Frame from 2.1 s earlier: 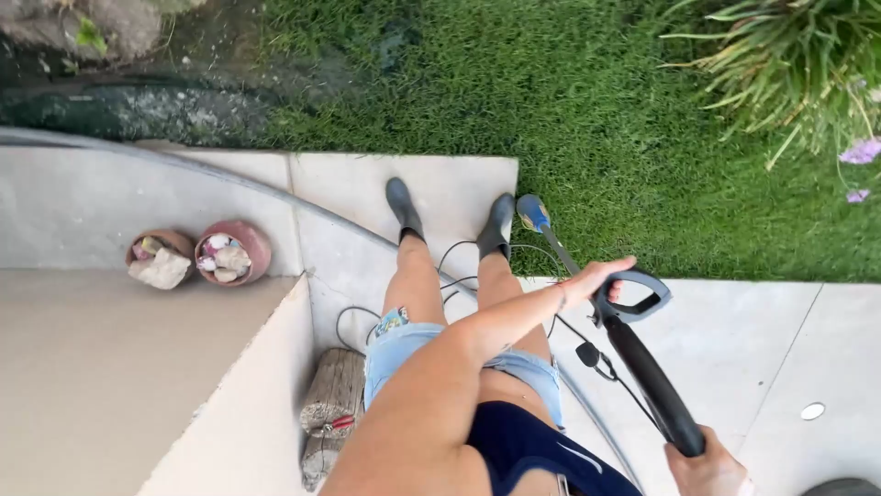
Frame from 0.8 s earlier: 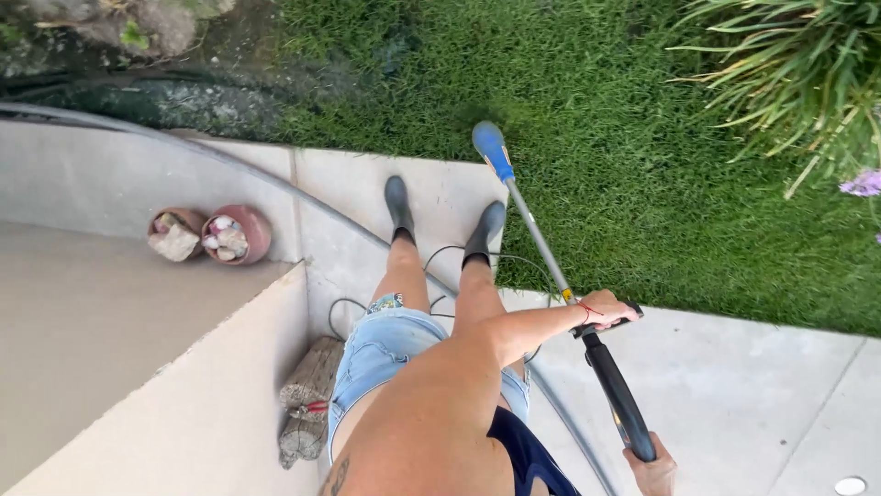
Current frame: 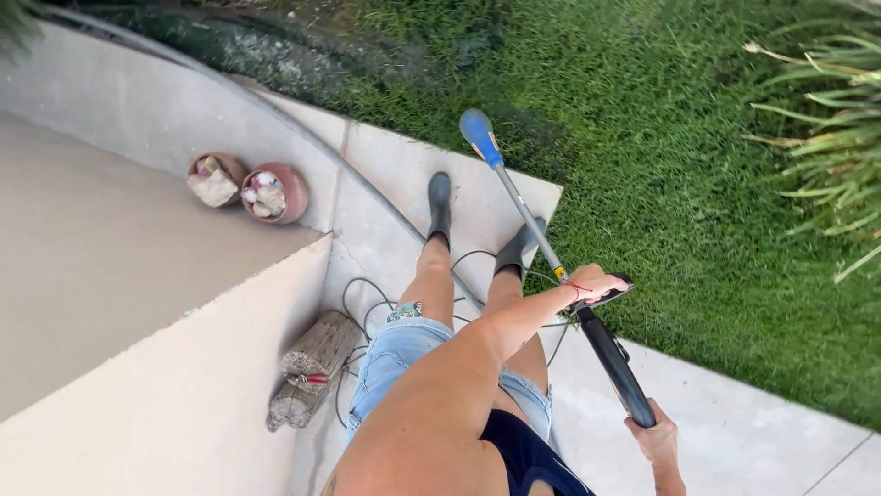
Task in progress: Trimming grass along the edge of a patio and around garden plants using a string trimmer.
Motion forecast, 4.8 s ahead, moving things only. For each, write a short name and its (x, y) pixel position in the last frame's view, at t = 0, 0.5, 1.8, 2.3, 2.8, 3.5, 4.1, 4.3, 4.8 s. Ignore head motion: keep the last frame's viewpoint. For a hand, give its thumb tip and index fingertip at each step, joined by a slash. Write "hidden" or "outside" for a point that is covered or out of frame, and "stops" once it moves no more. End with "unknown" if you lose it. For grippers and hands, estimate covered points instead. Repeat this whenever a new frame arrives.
blue and black string trimmer: (562, 276) (502, 243) (322, 124) (293, 106) (376, 123) (429, 103) (513, 135) (539, 139) (513, 125)
left hand: (630, 285)/(604, 295) (557, 238)/(533, 250) (343, 87)/(335, 110) (309, 67)/(303, 88) (409, 96)/(395, 114) (479, 97)/(457, 104) (573, 153)/(547, 153) (599, 169)/(576, 167) (574, 140)/(548, 142)
right hand: (627, 419)/(631, 410) (585, 371)/(590, 361) (413, 196)/(415, 182) (383, 170)/(389, 158) (457, 227)/(465, 215) (474, 237)/(483, 228) (521, 280)/(532, 276) (532, 289)/(544, 286) (516, 274)/(526, 270)

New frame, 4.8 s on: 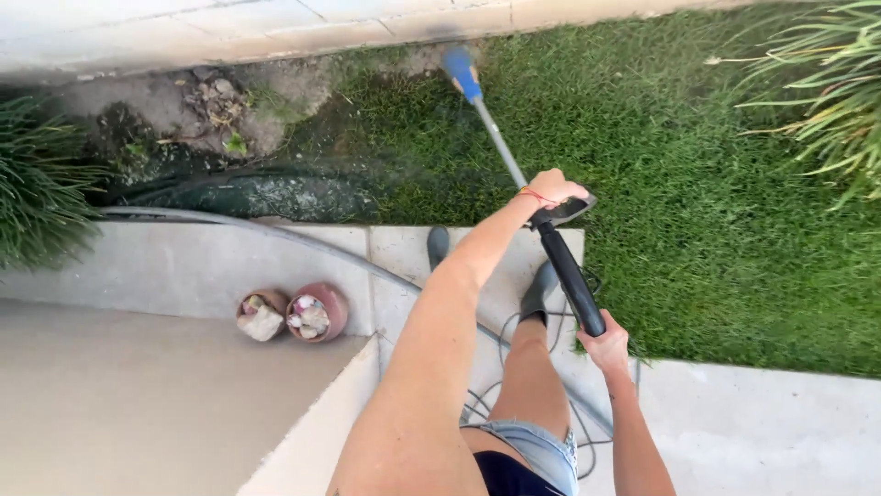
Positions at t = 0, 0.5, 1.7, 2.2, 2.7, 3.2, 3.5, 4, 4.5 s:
blue and black string trimmer: (527, 197) (385, 179) (298, 171) (296, 165) (335, 198) (427, 243) (486, 272) (578, 309) (546, 316)
left hand: (589, 194)/(565, 202) (429, 168)/(411, 178) (330, 147)/(319, 162) (334, 143)/(325, 159) (362, 171)/(352, 187) (469, 238)/(451, 249) (538, 279)/(511, 290) (650, 340)/(621, 339) (609, 342)/(580, 341)
right hand: (579, 333)/(587, 326) (444, 294)/(453, 286) (377, 259)/(383, 243) (380, 255)/(387, 243) (426, 279)/(431, 268) (487, 362)/(500, 355) (529, 407)/(543, 401) (591, 463)/(602, 447) (569, 465)/(580, 460)

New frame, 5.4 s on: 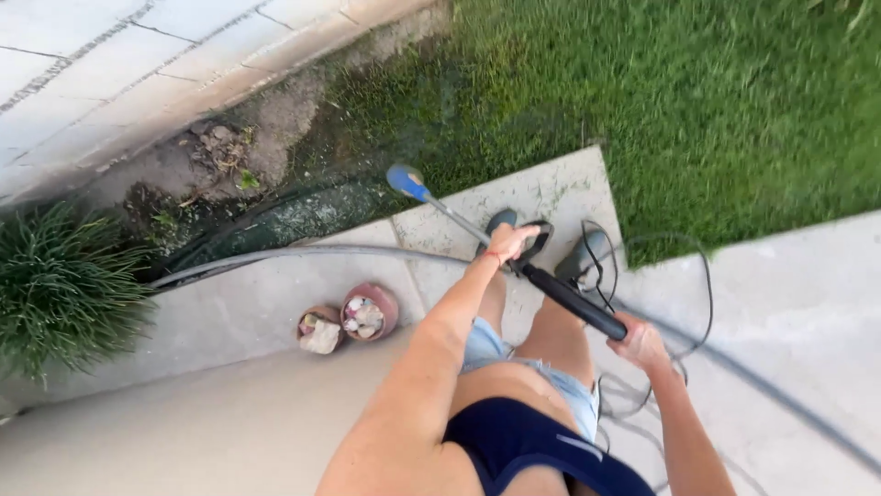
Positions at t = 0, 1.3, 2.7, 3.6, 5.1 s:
blue and black string trimmer: (507, 256) (712, 240) (706, 199) (653, 130) (714, 49)
left hand: (542, 229)/(523, 251) (803, 251)/(764, 255) (813, 228)/(764, 229) (735, 118)/(700, 130) (783, 59)/(748, 62)
right hand: (606, 340)/(613, 324) (751, 389)/(750, 374) (687, 356)/(698, 350) (676, 273)/(688, 258) (705, 212)/(716, 210)

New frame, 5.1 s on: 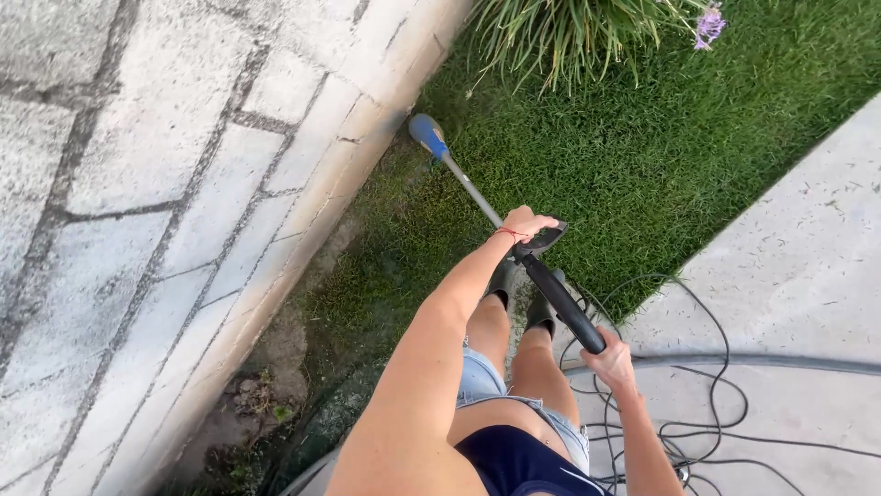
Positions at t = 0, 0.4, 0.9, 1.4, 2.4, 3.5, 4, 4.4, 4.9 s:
blue and black string trimmer: (509, 237) (524, 225) (555, 241) (588, 315) (579, 384) (633, 460) (605, 404) (658, 416) (691, 396)
left hand: (557, 224)/(537, 235) (573, 219)/(553, 226) (620, 255)/(592, 246) (654, 353)/(627, 350) (631, 402)/(603, 398) outside/(661, 486) (652, 417)/(629, 417) (721, 450)/(690, 444) (762, 436)/(723, 423)
right hand: (579, 353)/(588, 343) (583, 348)/(591, 339) (594, 379)/(604, 374) (595, 470)/(602, 463) outside outside outside outside outside

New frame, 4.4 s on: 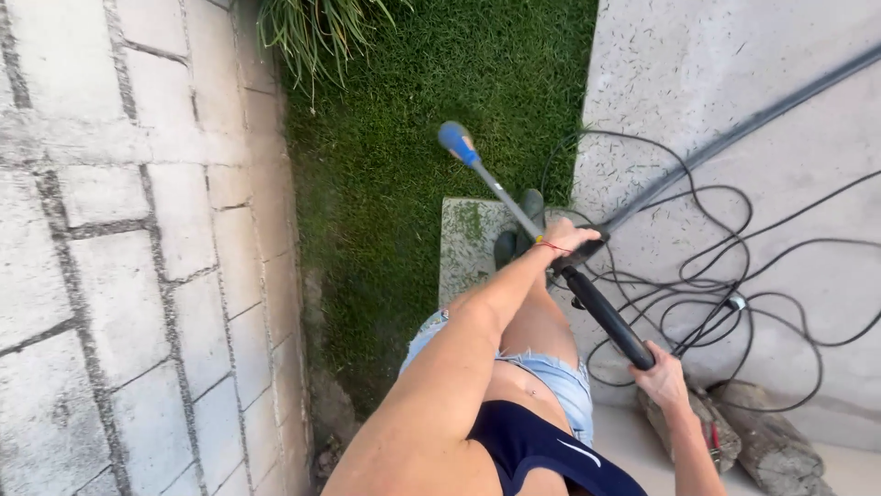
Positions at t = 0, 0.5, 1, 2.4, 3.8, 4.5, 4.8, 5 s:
blue and black string trimmer: (546, 245) (565, 208) (458, 170) (348, 167) (325, 154) (292, 129) (289, 114) (291, 119)
left hand: (602, 234)/(577, 249) (633, 197)/(602, 212) (498, 146)/(479, 167) (362, 132)/(358, 151) (328, 108)/(308, 130) (305, 98)/(287, 117) (308, 90)/(300, 110) (313, 98)/(300, 117)
right hand: (632, 369)/(638, 360) (657, 340)/(664, 335) (545, 272)/(552, 258) (451, 216)/(454, 198) (421, 246)/(433, 228) (373, 228)/(380, 214) (354, 216)/(364, 203) (353, 225)/(363, 214)

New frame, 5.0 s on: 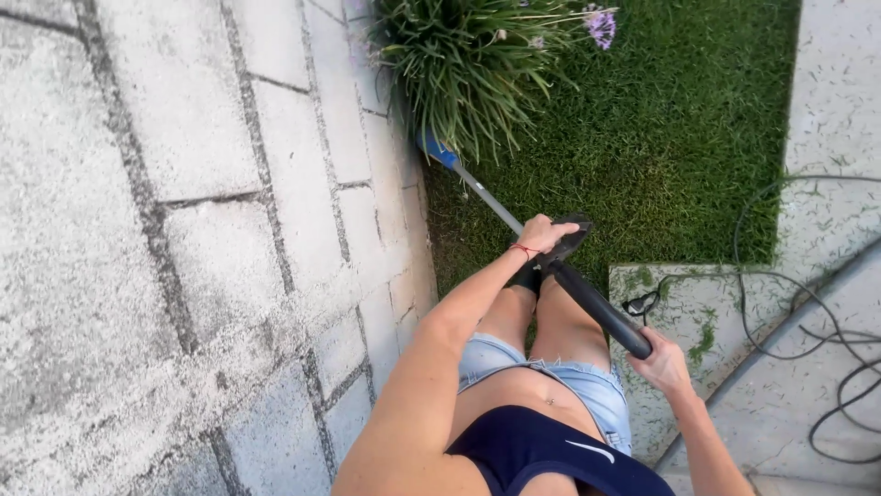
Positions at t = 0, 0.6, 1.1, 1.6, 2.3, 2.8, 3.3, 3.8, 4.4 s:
blue and black string trimmer: (534, 245) (615, 245) (676, 204) (663, 192) (714, 162) (721, 150) (680, 146) (596, 238) (566, 161)
left hand: (580, 228)/(556, 247) (683, 239)/(646, 244) (763, 224)/(725, 224) (693, 170)/(687, 150) outside outside (790, 119)/(755, 147) (671, 240)/(636, 245) (631, 186)/(608, 184)
right hand: (625, 357)/(634, 342) (689, 389)/(697, 379) (692, 373)/(704, 357) (659, 348)/(672, 342) (723, 315)/(740, 319) (722, 307)/(735, 299) (635, 312)/(653, 305) (569, 395)/(582, 390) (536, 318)/(542, 311)

